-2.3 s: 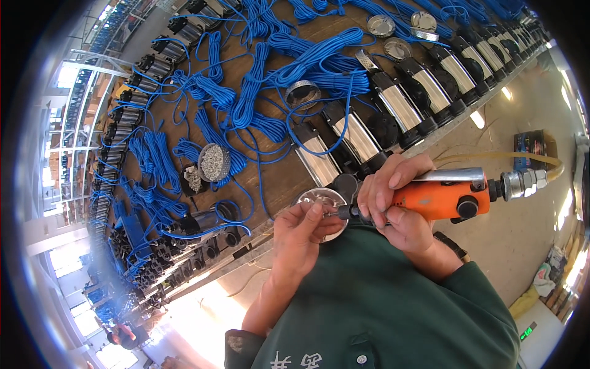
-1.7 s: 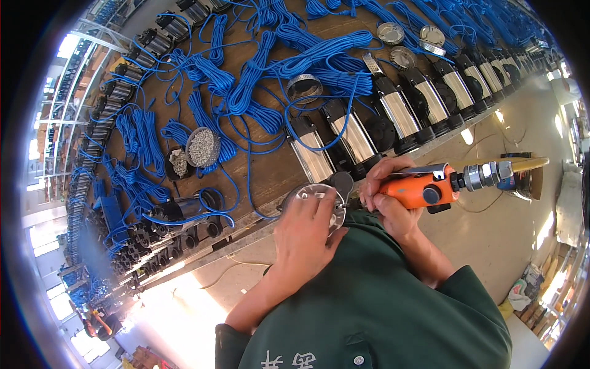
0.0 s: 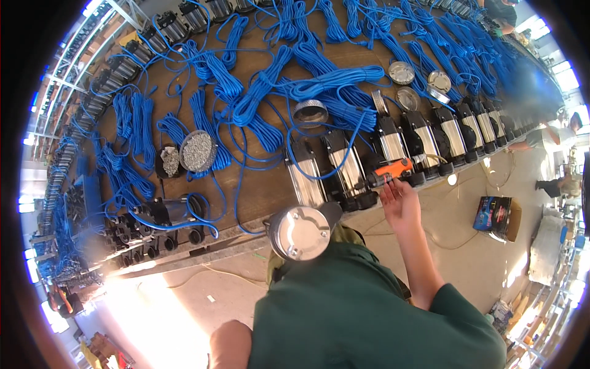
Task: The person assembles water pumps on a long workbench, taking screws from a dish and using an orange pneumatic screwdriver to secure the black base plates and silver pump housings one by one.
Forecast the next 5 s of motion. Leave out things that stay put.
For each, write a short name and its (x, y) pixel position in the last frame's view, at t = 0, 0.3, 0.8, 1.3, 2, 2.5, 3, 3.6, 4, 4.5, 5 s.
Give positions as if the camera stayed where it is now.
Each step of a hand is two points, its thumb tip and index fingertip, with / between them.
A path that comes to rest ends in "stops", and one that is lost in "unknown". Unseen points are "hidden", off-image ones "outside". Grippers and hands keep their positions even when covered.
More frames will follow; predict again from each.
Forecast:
water pump with silver strainer base: (301, 232) (294, 229) (261, 262) (234, 208) (210, 208) stops
large round dish of silver screws: (197, 151) (197, 151) (197, 151) (197, 151) (198, 152) (209, 121) (439, 73) (456, 85) (449, 82) stops
small black dish of fasteners: (170, 161) (170, 161) (170, 161) (170, 161) (166, 162) (177, 156) (258, 66) (406, 97) (404, 92) (442, 109) (442, 68)
round steel strainer cover: (439, 81) (439, 81) (439, 81) (439, 81) (439, 81) (439, 81) (439, 81) (439, 81) (442, 84) (412, 52) (363, 57)
round steel strainer cover: (438, 95) (438, 95) (438, 95) (438, 95) (438, 95) (438, 95) (438, 95) (438, 95) (432, 99) (408, 57) (393, 62)
right hand: (397, 182)/(393, 179) (335, 232)/(322, 235) (273, 237)/(264, 242) (225, 226)/(228, 193) (205, 136)/(221, 127) (226, 115)/(232, 116) (453, 84)/(454, 92) (466, 90)/(467, 96) (445, 101)/(448, 89) (444, 63)/(444, 61) (426, 97)/(429, 94)

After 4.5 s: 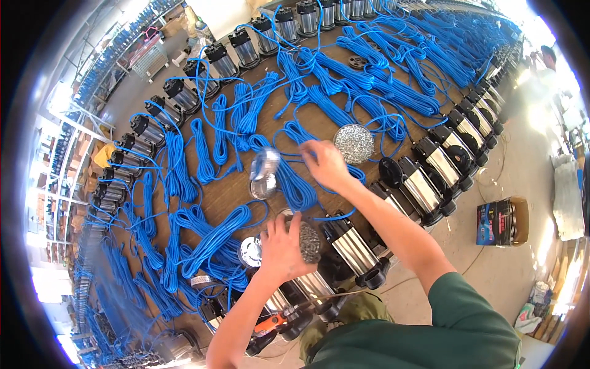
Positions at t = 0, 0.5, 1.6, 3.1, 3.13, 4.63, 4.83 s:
large round dish of silver screws: (353, 144) (353, 144) (360, 140) (398, 187) (398, 188) (376, 233) (376, 233)
small black dish of fasteners: (305, 243) (305, 163) (323, 181) stops
round steel strainer cover: (266, 161) (231, 189) stops
round steel strainer cover: (263, 172) (254, 182) stops
left hand: (311, 263)/(296, 215) (314, 178)/(292, 139) (251, 317)/(242, 311) (382, 237)/(384, 232) (376, 238)/(376, 233) (193, 365)/(197, 366) (208, 354)/(210, 354)
right hand: (306, 153)/(307, 147) (317, 196)/(324, 185) (377, 139)/(381, 139) (420, 194)/(418, 200) (420, 196)/(418, 202) (277, 365)/(269, 355) outside/(226, 363)

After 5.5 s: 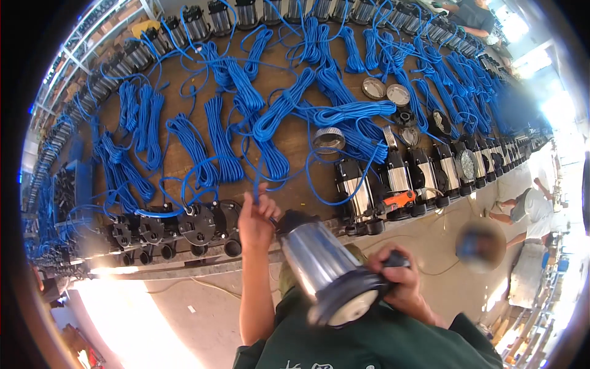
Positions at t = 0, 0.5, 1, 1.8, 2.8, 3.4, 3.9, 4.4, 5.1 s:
water pump with white impeller: (323, 268) (341, 255) (340, 250) (340, 246) (344, 249) (342, 249) (338, 243) (370, 235) (366, 243)
round black base plate: hidden hidden hidden (391, 221) (347, 246) (343, 248) (331, 247) (354, 239) (355, 245)
left hand: (246, 197)/(267, 201) (287, 236)/(296, 243) (307, 248)/(298, 236) (309, 254)/(308, 250) (362, 269)/(331, 236) (361, 267)/(325, 237) (363, 274)/(319, 241) (434, 238)/(424, 227) (451, 172)/(458, 179)
right hand: (385, 270)/(378, 260) (374, 230)/(371, 229) (366, 205)/(374, 203) (426, 210)/(426, 205) (367, 242)/(377, 234) (367, 242)/(372, 230) (400, 207)/(402, 198) (464, 171)/(468, 164) (470, 184)/(468, 174)

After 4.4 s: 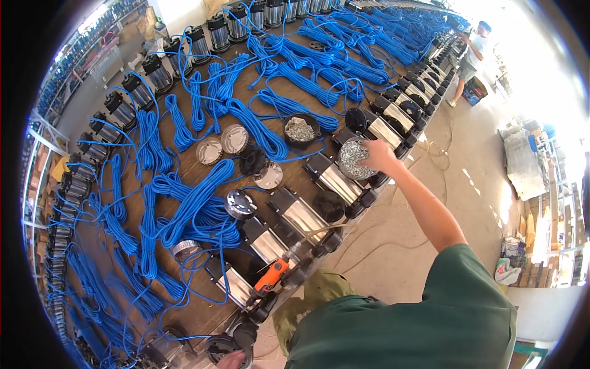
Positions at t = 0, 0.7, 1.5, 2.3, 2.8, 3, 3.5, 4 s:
orange pneumatic screwdriver: (272, 274) (272, 274) (279, 254) (417, 279) (429, 271) (427, 272) (405, 303) outside
handful of silver screws: hidden (329, 218) (226, 315) (342, 148) (337, 147) (339, 147) (338, 144) (188, 324)
left hand: (252, 364)/(233, 358) (313, 209)/(333, 206) (217, 305)/(234, 289) (346, 138)/(345, 144) (339, 131)/(347, 143) (341, 131)/(348, 142) (341, 129)/(348, 137) (175, 310)/(190, 306)
right hand: (363, 161)/(365, 148) (342, 215)/(335, 201) (261, 265)/(265, 268) (409, 274)/(412, 255) (422, 267)/(428, 249) (417, 271)/(425, 252) (389, 306)/(396, 286) outside

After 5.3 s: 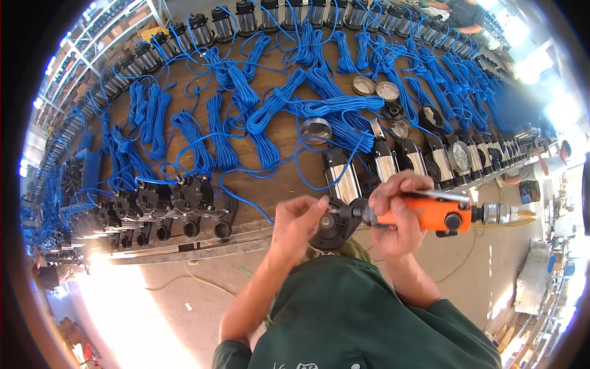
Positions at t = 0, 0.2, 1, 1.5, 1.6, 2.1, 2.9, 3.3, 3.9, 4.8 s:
orange pneumatic screwdriver: (431, 213) (416, 181) (367, 180) (391, 197) (393, 210) (379, 241) (373, 241) (358, 252) (380, 231) (375, 190)
water pump with white impeller: (330, 225) (330, 225) (322, 223) (315, 226) (315, 226) (315, 226) (317, 224) (314, 224) (321, 224) (321, 224)
handful of silver screws: hidden hidden hidden (276, 246) (281, 244) (297, 260) hidden hidden (291, 247) hidden
left hand: (322, 199)/(326, 211) (333, 177)/(331, 191) (310, 229)/(302, 234) (270, 237)/(275, 230) (274, 238)/(280, 230) (287, 242)/(298, 246) (326, 250)/(324, 236) (330, 246)/(324, 237) (282, 241)/(290, 230) (303, 206)/(310, 207)
right hand: (396, 201)/(407, 183) (382, 174)/(390, 155) (329, 185)/(333, 172) (349, 197)/(354, 173) (348, 208)/(357, 185) (340, 245)/(344, 220) (336, 243)/(338, 229) (323, 251)/(322, 241) (339, 235)/(343, 212) (336, 193)/(339, 170)

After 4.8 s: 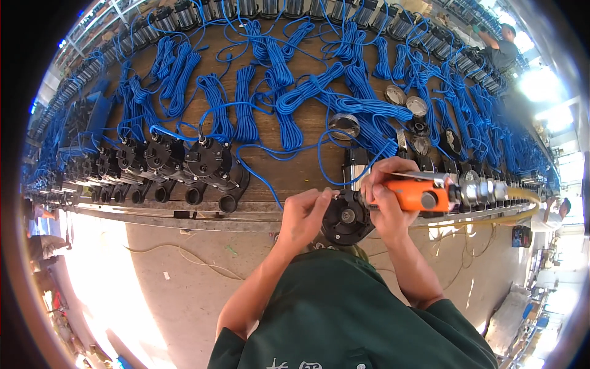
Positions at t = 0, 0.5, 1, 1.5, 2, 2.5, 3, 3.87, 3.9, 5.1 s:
orange pneumatic screwdriver: (415, 195) (390, 181) (413, 194) (465, 220) (433, 247) (423, 260) (419, 257) (429, 237) (429, 236) (401, 217)
left hand: (327, 196)/(333, 198) (334, 206)/(335, 192) (301, 193)/(304, 190) (343, 206)/(350, 213) (359, 248)/(365, 232) (356, 244)/(349, 240) (356, 244)/(347, 243) (300, 221)/(311, 212) (299, 219)/(312, 212) (326, 219)/(333, 214)
right hand: (376, 189)/(385, 167) (352, 183)/(357, 167) (378, 189)/(383, 165) (432, 215)/(446, 189) (402, 240)/(414, 225) (387, 249)/(395, 235) (383, 247)/(390, 234) (385, 233)/(402, 209) (384, 232)/(401, 207) (361, 211)/(371, 191)

